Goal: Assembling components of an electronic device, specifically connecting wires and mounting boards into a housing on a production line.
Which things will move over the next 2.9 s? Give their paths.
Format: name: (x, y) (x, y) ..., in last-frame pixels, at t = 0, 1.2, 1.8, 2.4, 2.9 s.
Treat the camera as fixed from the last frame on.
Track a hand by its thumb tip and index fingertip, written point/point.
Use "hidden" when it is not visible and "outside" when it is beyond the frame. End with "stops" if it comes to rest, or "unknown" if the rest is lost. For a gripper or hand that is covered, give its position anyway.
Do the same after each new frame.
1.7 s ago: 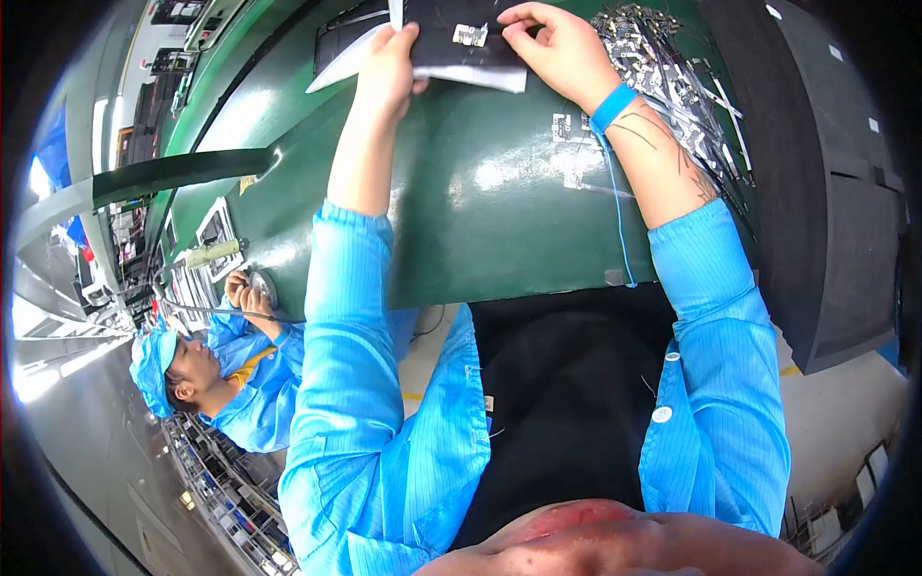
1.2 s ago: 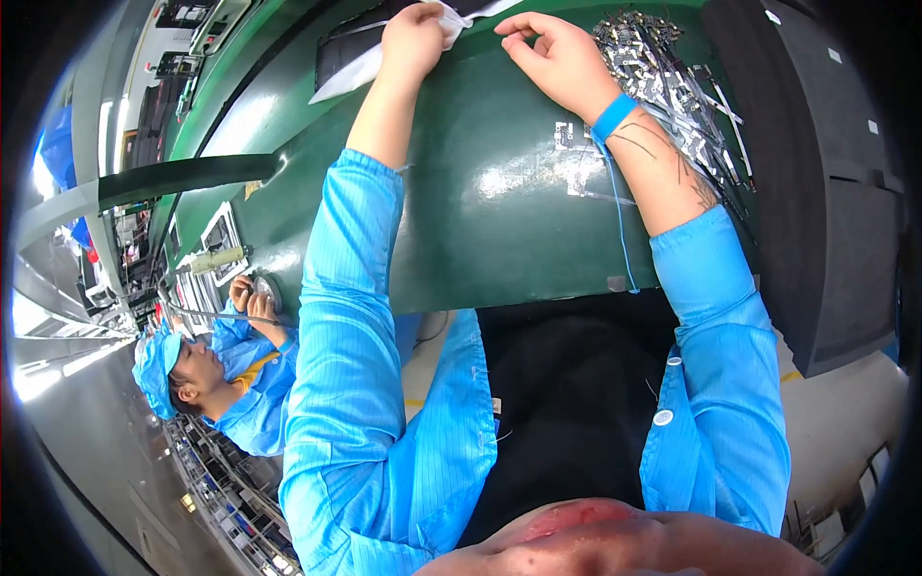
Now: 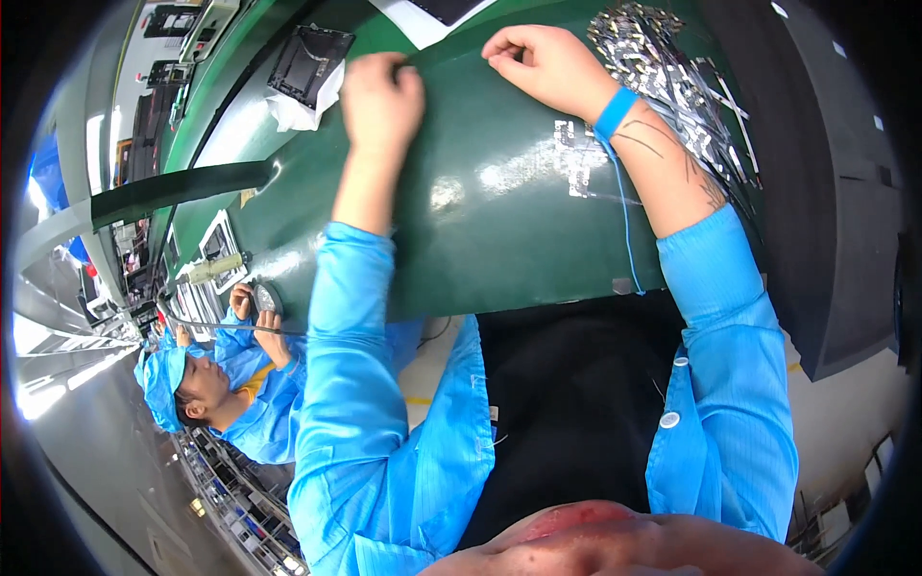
left hand: (406, 73)/(399, 60) (485, 93)/(483, 85) (486, 91)/(484, 86) (495, 101)/(495, 90) (494, 96)/(494, 88)
right hand: (498, 61)/(494, 53) (502, 79)/(496, 72) (505, 82)/(501, 75) (503, 89)/(509, 82) (508, 90)/(514, 84)

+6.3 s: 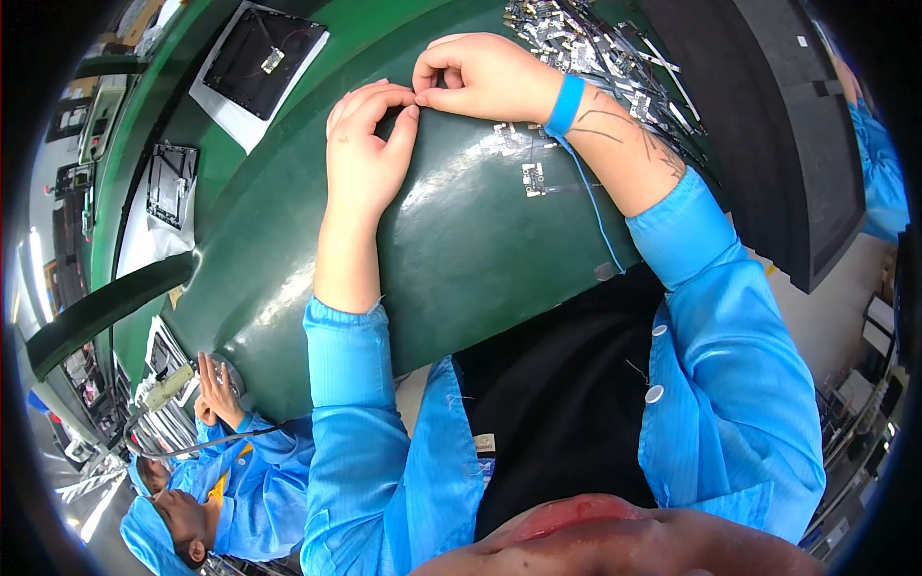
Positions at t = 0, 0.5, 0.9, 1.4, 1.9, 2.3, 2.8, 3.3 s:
right hand: (429, 98)/(430, 88) (435, 96)/(439, 88) (436, 99)/(443, 89) (441, 97)/(447, 89) (445, 98)/(451, 90) (451, 92)/(454, 85) (454, 94)/(458, 86) (458, 92)/(462, 85)

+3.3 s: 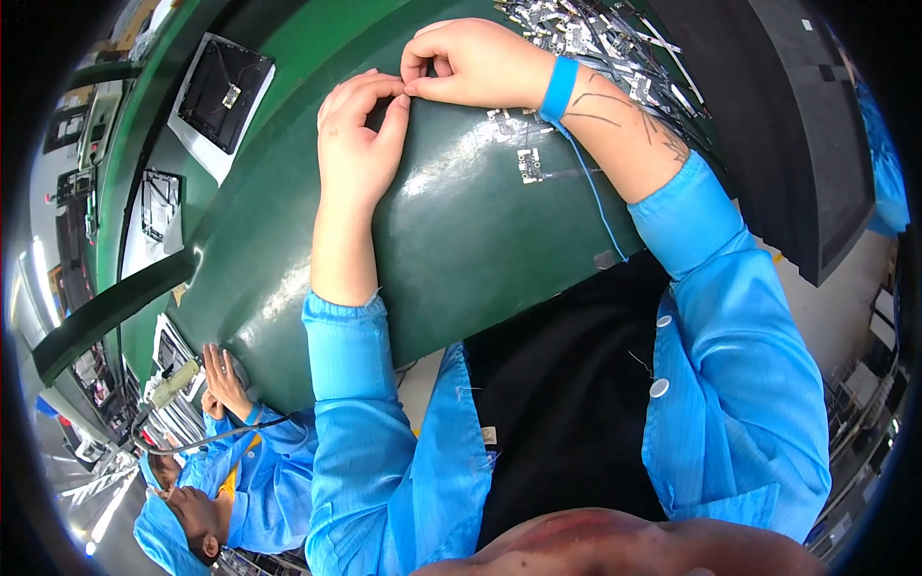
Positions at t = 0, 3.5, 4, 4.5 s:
right hand: (416, 87)/(420, 78) (461, 53)/(467, 46) (468, 50)/(474, 42) (462, 44)/(468, 38)

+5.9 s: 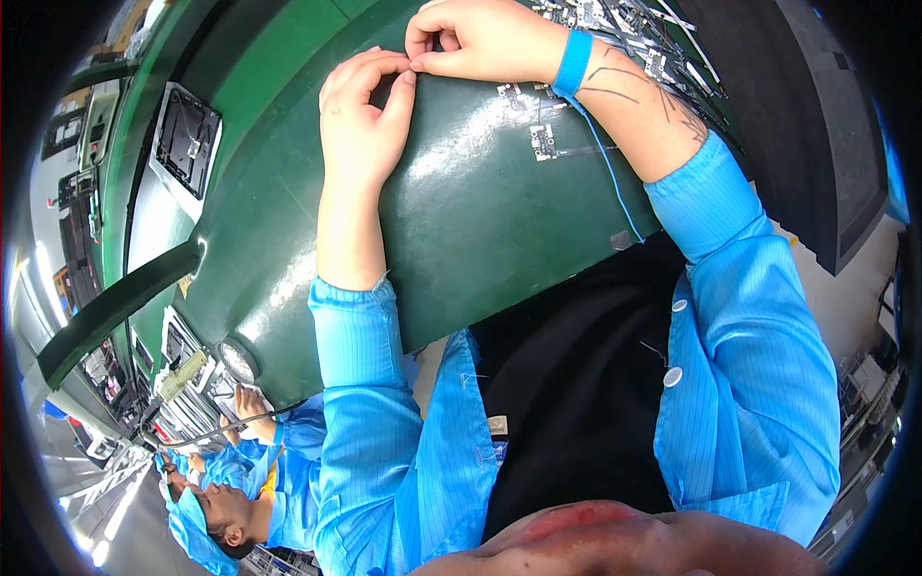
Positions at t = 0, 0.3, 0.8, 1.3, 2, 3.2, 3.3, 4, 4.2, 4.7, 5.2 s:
small circuit board with ribbon cable: (543, 141) (543, 141) (543, 141) (543, 141) (543, 141) (543, 141) (543, 141) (618, 124) (599, 116) (371, 24) (386, 29)
right hand: (421, 63)/(428, 52) (423, 59)/(431, 49) (426, 53)/(435, 43) (433, 49)/(440, 39) (450, 38)/(445, 30) (511, 11)/outside (512, 9)/outside (542, 15)/outside (574, 31)/outside (510, 52)/(493, 32) (505, 42)/(479, 7)

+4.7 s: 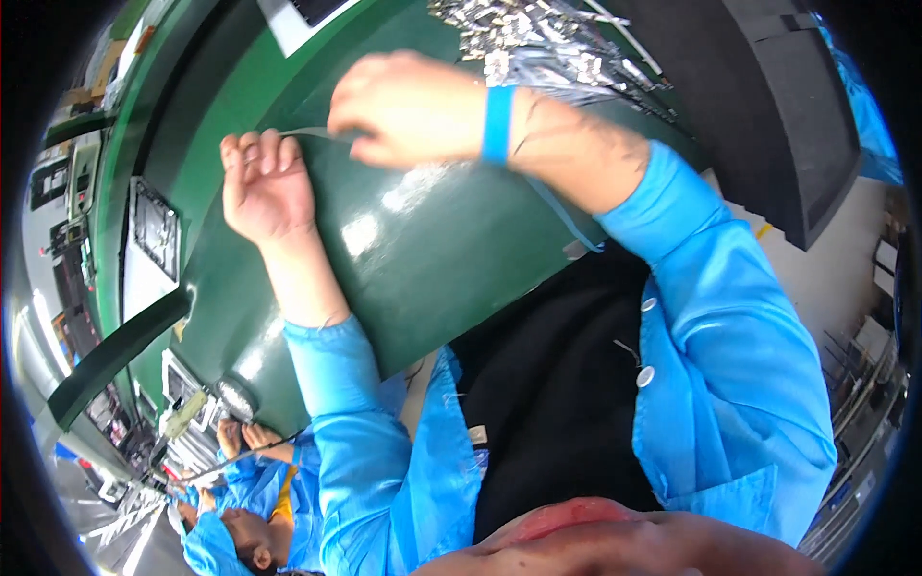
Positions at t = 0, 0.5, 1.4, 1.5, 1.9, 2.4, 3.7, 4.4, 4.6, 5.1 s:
black device housing on white sheet: (323, 7) (323, 7) (323, 7) (323, 7) (280, 24) (274, 48) (339, 80) (343, 75) (337, 77) (343, 71)
small circuit board with ribbon cable: (259, 143) (275, 146) (372, 44) (384, 33) (387, 24) (357, 42) (339, 62) (360, 69) (347, 69) (350, 66)
left hand: (234, 157)/(232, 155) (253, 141)/(250, 137) (303, 99)/(289, 94) (310, 93)/(297, 90) (307, 88)/(296, 81) (299, 88)/(291, 83) (323, 81)/(310, 63) (343, 81)/(335, 62) (331, 90)/(324, 74) (337, 91)/(331, 75)
right hand: (361, 144)/(348, 127) (365, 128)/(339, 101) (365, 119)/(328, 89) (358, 115)/(325, 76) (347, 64)/(315, 23) (325, 51)/outside (380, 55)/(383, 39) (385, 48)/(385, 41) (380, 49)/(382, 40) (386, 43)/(395, 30)

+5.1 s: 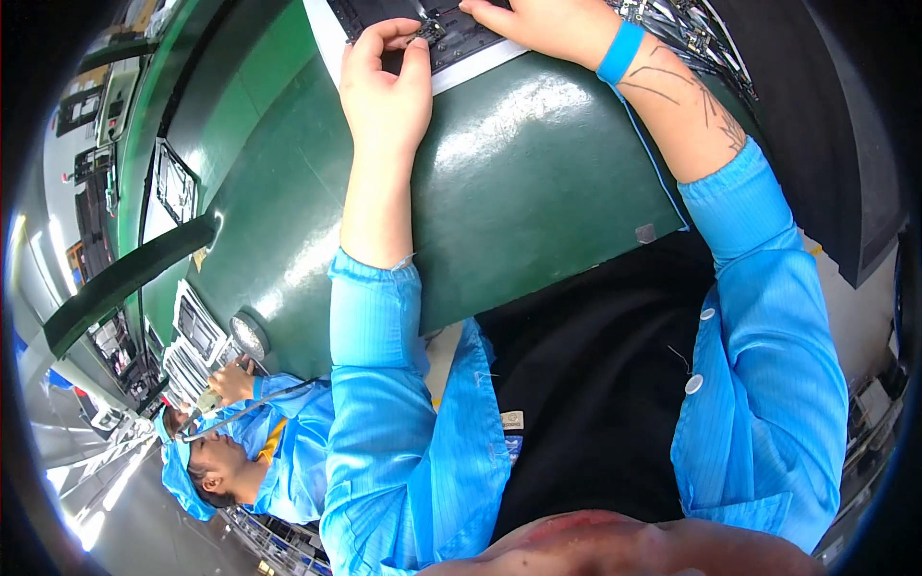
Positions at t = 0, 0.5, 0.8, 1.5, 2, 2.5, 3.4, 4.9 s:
small circuit board with ribbon cable: (429, 30) (422, 35) (426, 34) (434, 33) (441, 30) (444, 29) (436, 36) (452, 31)
left hand: (416, 46)/(411, 29) (410, 46)/(404, 33) (413, 45)/(405, 32) (421, 44)/(415, 31) (429, 45)/(425, 29) (429, 41)/(422, 26) (421, 45)/(418, 32) (438, 41)/(435, 29)
right hand: (474, 4)/outside (474, 7)/(478, 1) (464, 19)/(468, 12) (462, 16)/(457, 9) (466, 22)/(469, 15) (468, 22)/(468, 15) (460, 24)/(461, 18) (477, 28)/(480, 23)

